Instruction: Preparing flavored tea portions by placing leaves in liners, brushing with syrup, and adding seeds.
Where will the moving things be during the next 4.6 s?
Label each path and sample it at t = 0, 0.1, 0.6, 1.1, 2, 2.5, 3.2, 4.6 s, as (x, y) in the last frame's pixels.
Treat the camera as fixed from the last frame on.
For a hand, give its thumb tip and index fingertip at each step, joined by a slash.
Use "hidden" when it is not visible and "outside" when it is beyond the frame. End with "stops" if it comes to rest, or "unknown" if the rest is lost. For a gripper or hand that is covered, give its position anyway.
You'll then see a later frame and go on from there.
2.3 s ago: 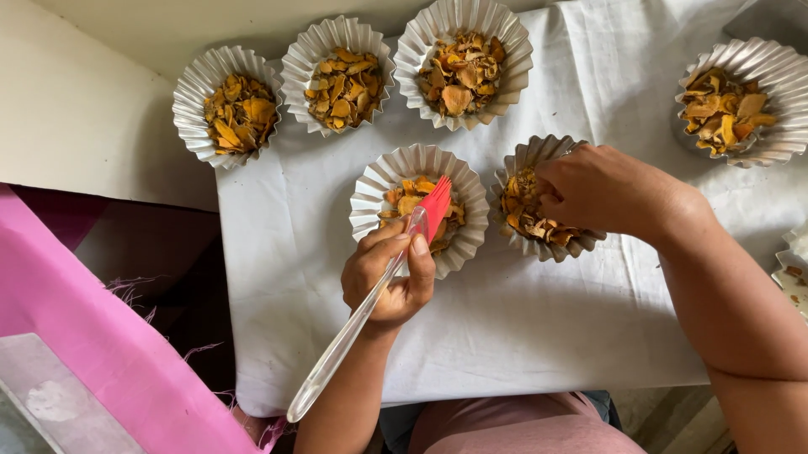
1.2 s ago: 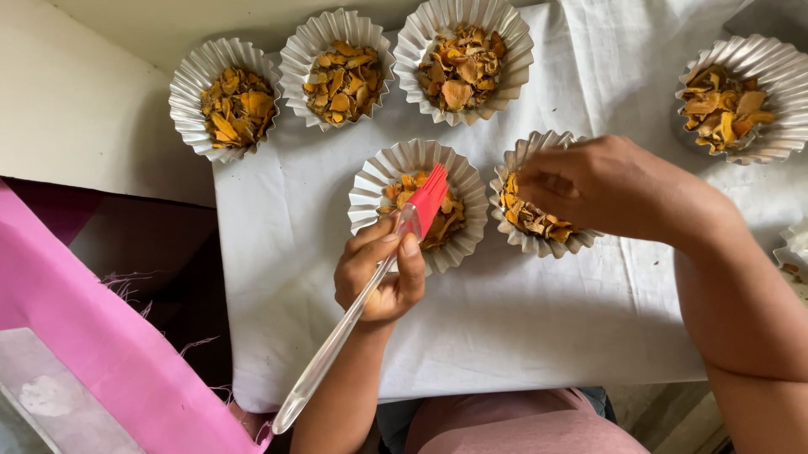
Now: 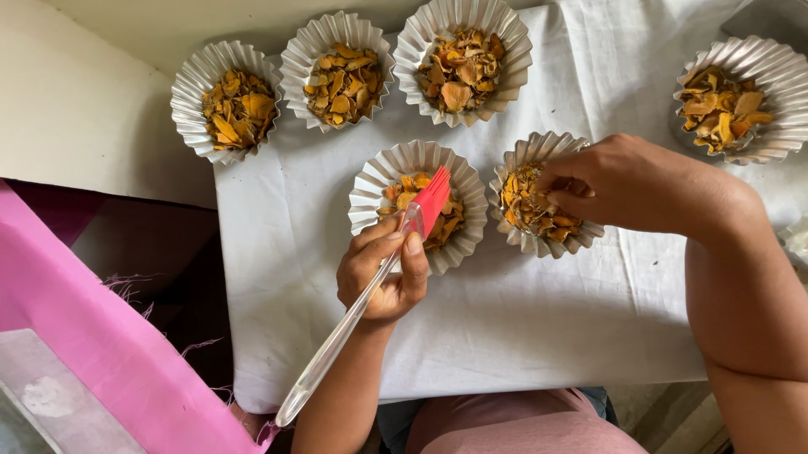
red silicone brush with clear handle: (376, 280) (375, 284) (365, 281) (357, 276) (385, 290) (335, 274) (364, 277) (356, 277)
pale dried slice: hidden (527, 198) (475, 202) hidden hidden hidden hidden hidden
dried orange slice: hidden hidden hidden hidden (503, 199) (432, 187) hidden hidden
left hand: (412, 240)/(393, 239) (411, 244)/(393, 240) (406, 236)/(395, 236) (392, 233)/(373, 234) (427, 267)/(406, 267) (373, 234)/(359, 235) (402, 235)/(388, 236) (392, 234)/(378, 237)
right hand: (554, 198)/(547, 203) (540, 207)/(523, 192) (486, 203)/(477, 194) (521, 174)/(517, 160) (518, 206)/(514, 195) (479, 206)/(455, 195) (531, 202)/(530, 197) (516, 221)/(519, 184)

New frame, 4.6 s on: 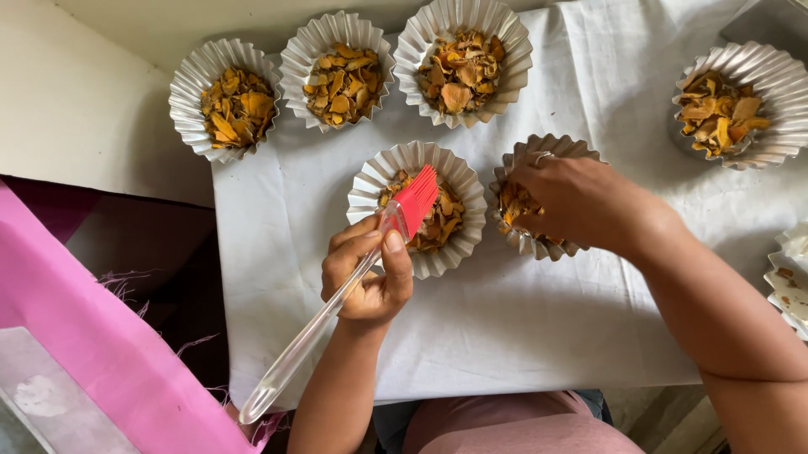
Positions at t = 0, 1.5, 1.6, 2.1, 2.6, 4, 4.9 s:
red silicone brush with clear handle: (355, 277) (357, 279) (352, 277) (366, 276) (367, 279) (367, 273) (384, 286)
left hand: (392, 235)/(377, 237) (396, 245)/(379, 245) (384, 240)/(369, 241) (403, 239)/(388, 239) (404, 240)/(389, 240) (400, 237)/(380, 235) (418, 255)/(397, 250)
right hand: (515, 223)/(518, 186) (500, 207)/(494, 204) (490, 209)/(462, 194) (532, 218)/(532, 213) (503, 286)/(501, 299) (548, 230)/(571, 207) (527, 212)/(503, 182)

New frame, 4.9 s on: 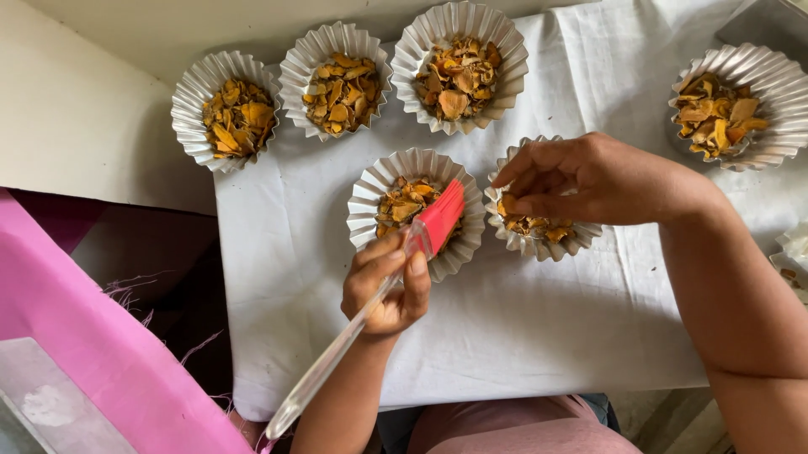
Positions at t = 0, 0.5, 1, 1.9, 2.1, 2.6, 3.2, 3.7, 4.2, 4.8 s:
red silicone brush with clear handle: (383, 293) (360, 278) (367, 277) (385, 285) (398, 292) (336, 277) (360, 276) (363, 278) (367, 276) (372, 281)
dried orange slice: (508, 203) (476, 198) hidden hidden hidden hidden hidden hidden hidden hidden
dried brownish slice: hidden hidden hidden (525, 195) (522, 198) (453, 199) hidden hidden hidden hidden
left hand: (415, 261)/(395, 256) (394, 236)/(384, 236) (400, 237)/(390, 237) (421, 255)/(401, 249) (434, 266)/(415, 255) (366, 236)/(354, 239) (397, 235)/(382, 238) (399, 239)/(380, 238) (401, 237)/(385, 236) (408, 240)/(393, 237)
right hand: (523, 217)/(499, 186) (487, 211)/(472, 184) (529, 227)/(513, 200) (542, 197)/(522, 187) (540, 202)/(519, 186) (473, 205)/(454, 188) (541, 230)/(527, 200) (535, 189)/(543, 206) (534, 214)/(536, 211) (558, 204)/(554, 204)

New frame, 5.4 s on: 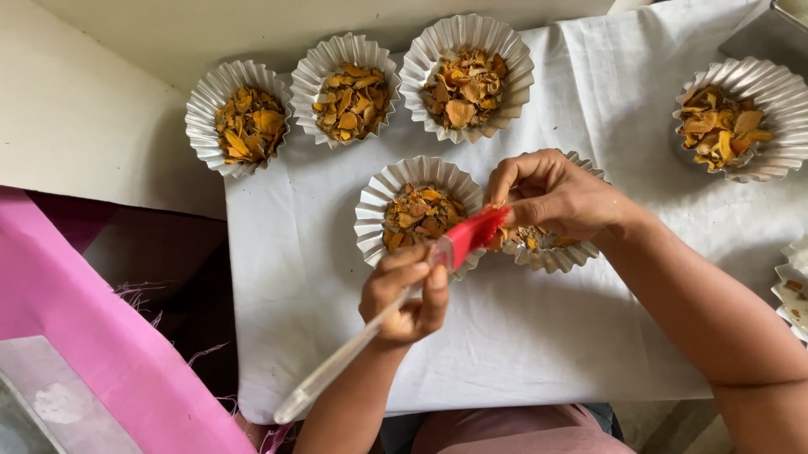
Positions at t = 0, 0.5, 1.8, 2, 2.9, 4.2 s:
red silicone brush with clear handle: (400, 301) (354, 282) (372, 301) (380, 295) (363, 281) (366, 281)
dried orange slice: hidden hidden (495, 205) (477, 210) hidden hidden
left hand: (443, 272)/(427, 270) (382, 245)/(370, 247) (407, 276)/(385, 273) (419, 257)/(407, 259) (399, 241)/(385, 243) (403, 239)/(391, 242)
right hand: (500, 223)/(492, 211) (482, 193)/(471, 184) (513, 212)/(505, 208) (488, 215)/(481, 211) (533, 238)/(525, 213) (517, 239)/(505, 205)

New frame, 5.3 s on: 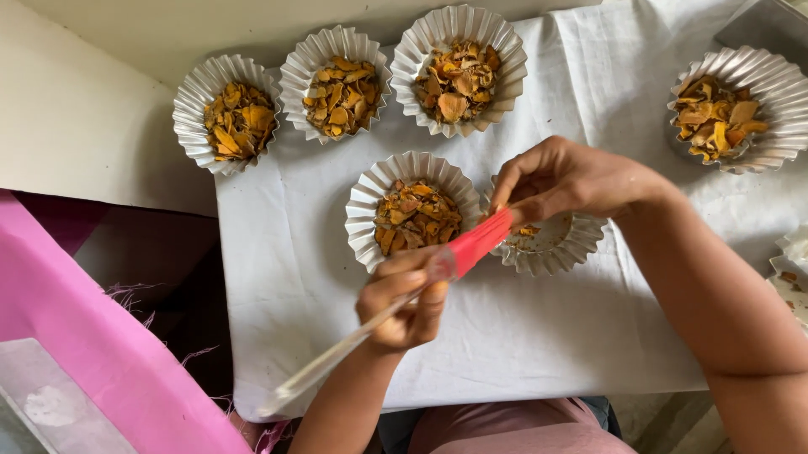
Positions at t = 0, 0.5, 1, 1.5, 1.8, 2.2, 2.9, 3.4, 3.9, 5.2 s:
red silicone brush with clear handle: (394, 306) (341, 290) (345, 283) (352, 280) (357, 282) (358, 279) (359, 279) (360, 281) (377, 295) (353, 287)
small dried orange flake: (500, 214) (440, 211) hidden hidden hidden hidden hidden hidden hidden hidden
pinch of dried orange flakes: hidden hidden hidden hidden hidden hidden hidden (529, 207) (485, 219) hidden
left hand: (445, 281)/(422, 274) (373, 256)/(358, 259) (382, 245)/(365, 248) (391, 242)/(376, 242) (394, 244)/(381, 244) (396, 241)/(383, 241) (395, 239)/(384, 239) (399, 245)/(382, 241) (419, 257)/(404, 258) (388, 247)/(371, 245)
right hand: (514, 223)/(498, 211) (453, 218)/(434, 202) (481, 207)/(474, 194) (505, 244)/(507, 203) (516, 223)/(503, 209) (531, 231)/(512, 198) (522, 219)/(511, 204) (541, 210)/(529, 203) (496, 217)/(489, 207) (520, 213)/(529, 220)

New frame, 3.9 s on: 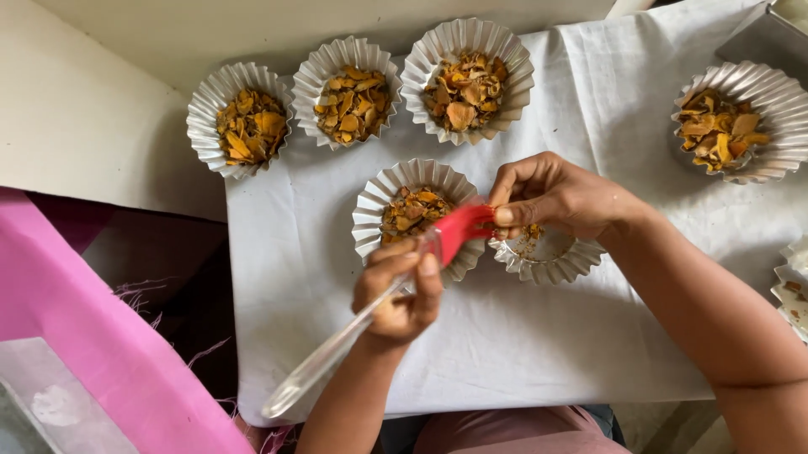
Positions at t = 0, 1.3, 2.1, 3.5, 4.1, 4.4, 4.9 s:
red silicone brush with clear handle: (386, 296) (362, 288) (385, 292) (345, 280) (311, 246) (328, 147) (311, 168)
left hand: (428, 260)/(413, 260) (398, 249)/(381, 247) (428, 261)/(409, 255) (378, 236)/(364, 234) (334, 223)/(320, 194) (359, 121)/(356, 70) (326, 178)/(340, 147)
right hand: (503, 221)/(496, 211) (525, 218)/(535, 225) (557, 210)/(544, 210) (468, 238)/(480, 236) (536, 226)/(508, 195) (578, 225)/(555, 186) (592, 216)/(564, 164)

